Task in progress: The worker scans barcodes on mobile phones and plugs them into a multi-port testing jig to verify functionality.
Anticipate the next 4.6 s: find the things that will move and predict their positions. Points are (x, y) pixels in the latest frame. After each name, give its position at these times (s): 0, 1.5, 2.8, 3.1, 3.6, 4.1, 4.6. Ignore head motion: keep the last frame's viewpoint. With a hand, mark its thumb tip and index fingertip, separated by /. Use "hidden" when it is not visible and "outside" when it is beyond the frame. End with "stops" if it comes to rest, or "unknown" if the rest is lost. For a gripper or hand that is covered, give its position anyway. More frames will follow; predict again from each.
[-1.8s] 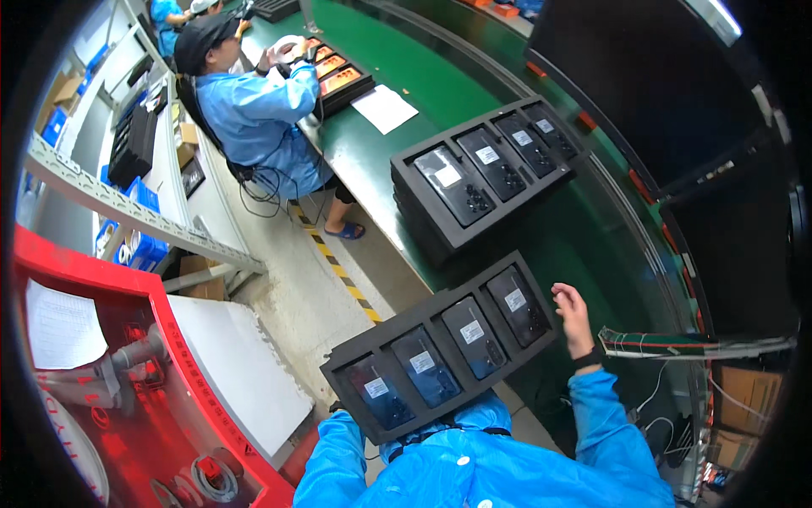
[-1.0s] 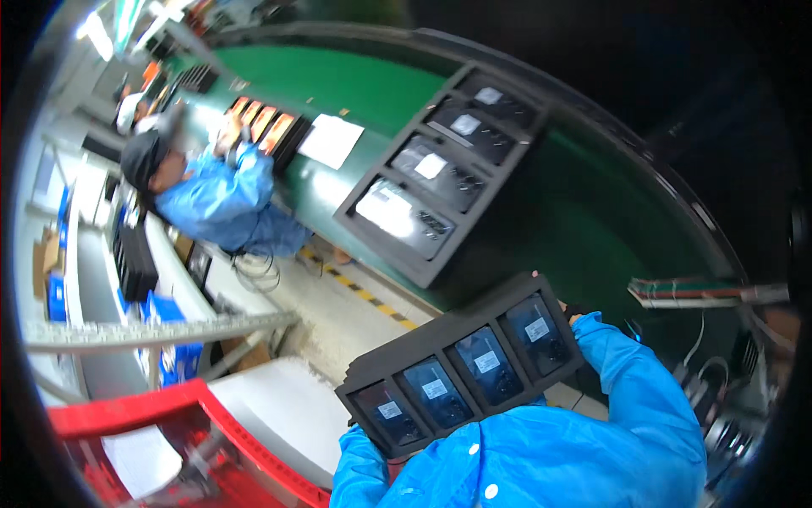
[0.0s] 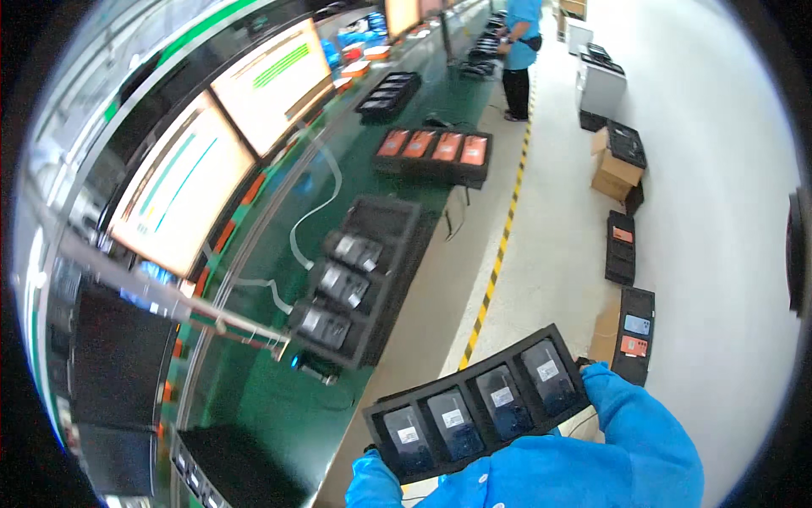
black foam phone tray: (478, 406) (554, 170) (467, 72) stops
gray phone with white label: (551, 377) (603, 163) (474, 60) (474, 60) (474, 60) (474, 65) (481, 64)
gray phone with white label: (409, 441) (504, 173) (458, 83) stops
black barcode scanner: hidden (465, 85) (480, 88) (480, 61) (484, 57) (467, 74) (463, 62)
right hand: (574, 362)/(572, 364) (611, 166)/(613, 170) (491, 93)/(489, 91) (493, 66)/(487, 70) (501, 62)/(493, 67) (476, 85)/(471, 83) (471, 81)/(471, 81)

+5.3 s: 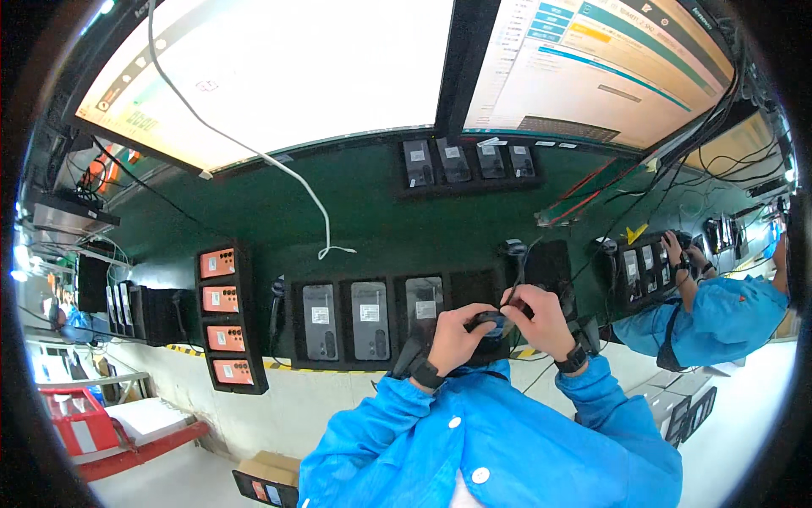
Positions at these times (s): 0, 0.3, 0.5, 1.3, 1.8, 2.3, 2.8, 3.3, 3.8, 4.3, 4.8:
gray phone with white label: (490, 324) (489, 316) (479, 292) stops
gray phone with white label: (320, 321) (320, 321) (320, 321) (320, 321) (320, 321) (320, 321) (318, 322) (319, 328) (311, 331) (317, 347) (306, 312)
black barcode scanner: (278, 297) (278, 297) (278, 297) (278, 297) (280, 316) (310, 342) (297, 291) (279, 298) stops
black USB cable: (518, 282) (506, 271) (482, 239) hidden hidden hidden hidden hidden hidden hidden hidden
white USB cable: (330, 250) (330, 250) (330, 250) (329, 236) (284, 282) (289, 292) (275, 275) (262, 263) (242, 294) (240, 298) (277, 226)
left hand: (491, 325)/(492, 309) (484, 319)/(483, 298) (440, 296)/(421, 271) (281, 275)/(272, 261) (292, 335)/(290, 333) (315, 363)/(311, 352) (301, 310)/(291, 299) (317, 337)/(311, 318) (317, 338)/(311, 320) (315, 338)/(309, 322) (300, 391)/(293, 382)
right hand: (506, 311)/(508, 302) (497, 297)/(500, 289) (482, 249)/(485, 243) (400, 264)/(400, 280) (339, 291)/(342, 292) (338, 294)/(342, 294) (332, 284)/(334, 286) (326, 315)/(327, 310) (312, 325)/(311, 316) (311, 325)/(310, 317) (327, 277)/(332, 252)

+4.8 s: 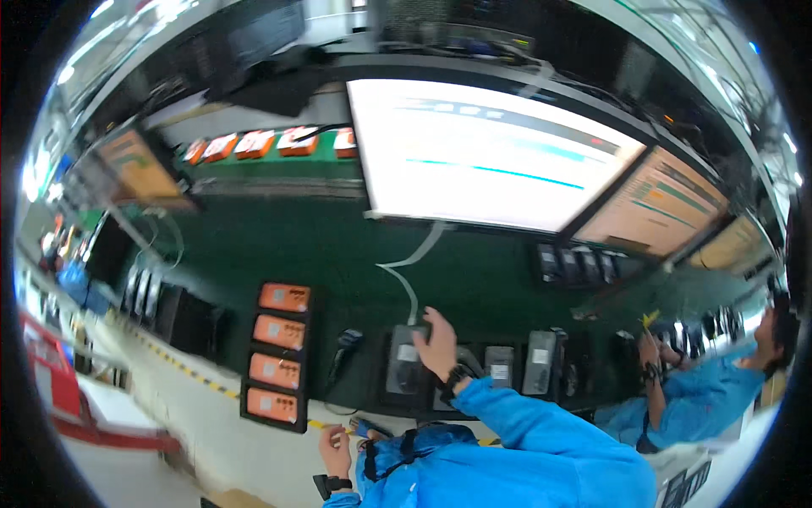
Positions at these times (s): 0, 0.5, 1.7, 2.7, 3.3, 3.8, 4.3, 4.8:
white USB cable: hidden (161, 248) (161, 248) (161, 256) (257, 313) (191, 291) (172, 287) (280, 332)
gray phone with white label: hidden (144, 289) (144, 289) (143, 289) (129, 274) (125, 268) stops
gray phone with white label: hidden (159, 290) (159, 290) (159, 290) (159, 290) (174, 300) stops
black barcode scanner: hidden hidden hidden (214, 309) (214, 309) (190, 307) (170, 311) (266, 343)
left hand: (346, 436)/(341, 427) outside (183, 435)/(188, 436) (160, 309)/(162, 305) (158, 295)/(161, 282) (181, 285)/(186, 284) stops
right hand: (419, 335)/(428, 315) (320, 452)/(321, 450) (133, 351)/(136, 351) (157, 265)/(160, 270) (249, 327)/(256, 328) (189, 318)/(200, 308) (169, 322)/(179, 310) (262, 347)/(273, 345)

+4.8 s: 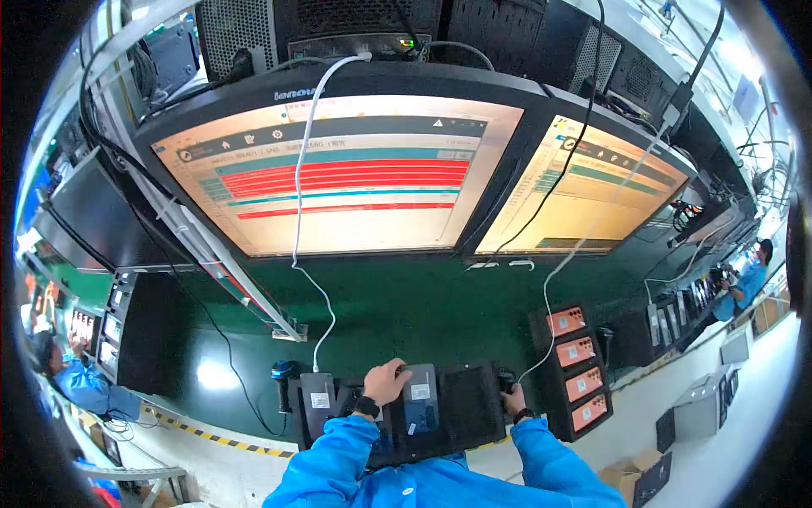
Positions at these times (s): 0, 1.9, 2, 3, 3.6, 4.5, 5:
white USB cable: (543, 358) (446, 314) stops
white USB cable: (332, 323) (387, 351) (386, 351) (419, 343) (426, 341) (362, 385) (406, 360)
gray phone with white label: (320, 404) (359, 427) (358, 426) (364, 421) (368, 424) (294, 422) (336, 412)
black foam phone tray: (398, 413) (398, 413) (398, 413) (398, 413) (398, 413) (398, 413) (441, 405)
left hand: (409, 373)/(403, 367) (374, 446)/(352, 417) (374, 445)/(351, 417) (367, 445)/(334, 421) (367, 446)/(342, 424) (319, 442)/(299, 426) (358, 432)/(338, 414)
right hand: (498, 388)/(505, 380) (374, 397)/(364, 404) (374, 395)/(364, 403) (393, 393)/(397, 387) (397, 397)/(406, 391) (392, 423)/(387, 433) (415, 410)/(412, 422)

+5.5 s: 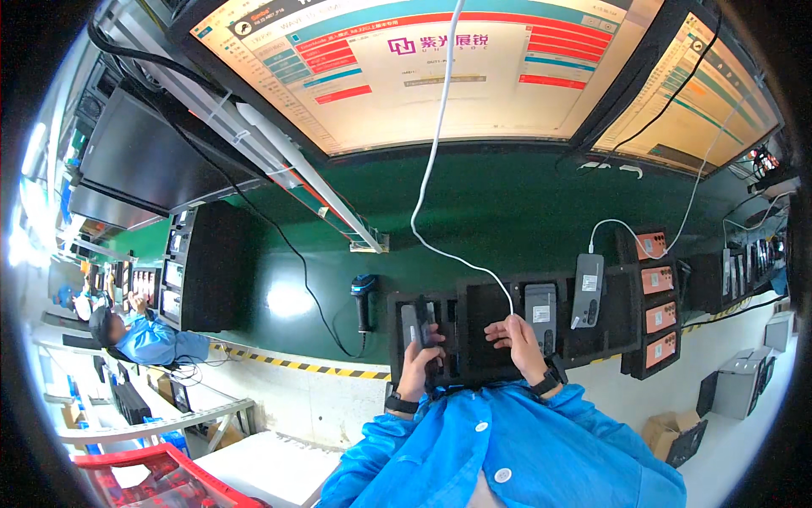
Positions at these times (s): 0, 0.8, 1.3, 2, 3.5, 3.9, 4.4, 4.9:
white USB cable: (496, 277) (549, 270) (535, 258) (468, 273) (475, 308) (458, 280) (442, 233) (442, 233)
gray phone with white label: (422, 328) (492, 335) (495, 301) (495, 301) (495, 301) (495, 301) (493, 297) (503, 328)
blue and black barcode scanner: (363, 296) (363, 296) (363, 296) (390, 347) (361, 296) stops
gray phone with white label: (409, 330) (409, 330) (409, 330) (409, 330) (412, 351) (414, 337) (415, 316) (415, 323)
left hand: (436, 351)/(436, 329) (487, 339)/(482, 333) (420, 314)/(410, 292) (399, 366)/(394, 362) (425, 352)/(422, 339) (419, 338)/(416, 320) (426, 333)/(420, 310) (494, 342)/(489, 334)
right hand: (511, 316)/(495, 328) (545, 317)/(529, 318) (528, 312)/(510, 316) (446, 318)/(451, 325) (423, 337)/(425, 333) (430, 338)/(433, 323) (481, 325)/(502, 296) (548, 319)/(506, 313)

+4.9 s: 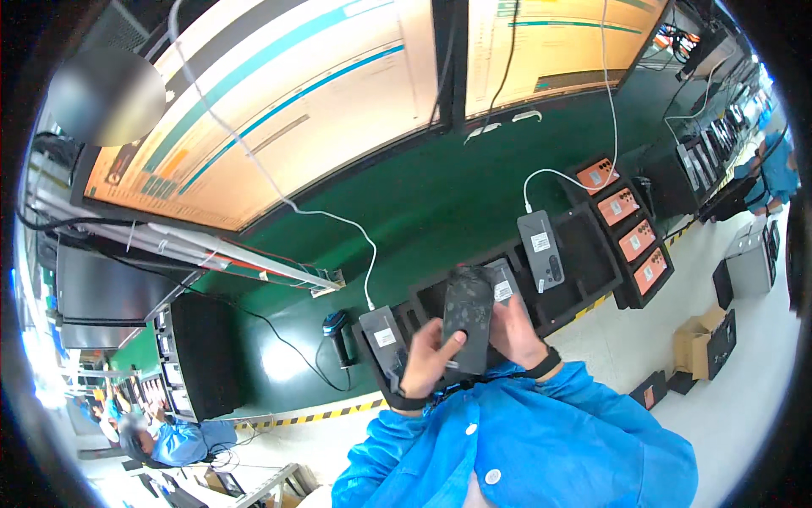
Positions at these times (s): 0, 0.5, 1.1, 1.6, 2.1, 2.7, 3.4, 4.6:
gray phone with white label: (467, 319) (490, 321) (505, 368) (561, 387) (656, 376) (716, 306) (708, 200) (698, 182)
left hand: (462, 335)/(457, 328) (494, 344)/(492, 326) (493, 380)/(504, 364) (556, 400)/(562, 369) (646, 390)/(650, 367) (710, 322)/(703, 308) (711, 196)/(703, 197) (705, 185)/(694, 184)
right hand: (510, 294)/(467, 303) (512, 303)/(474, 307) (522, 375)/(516, 321) (564, 399)/(581, 350) (658, 389)/(665, 358) (725, 312)/(719, 292) (723, 174)/(717, 169) (702, 152)/(698, 147)

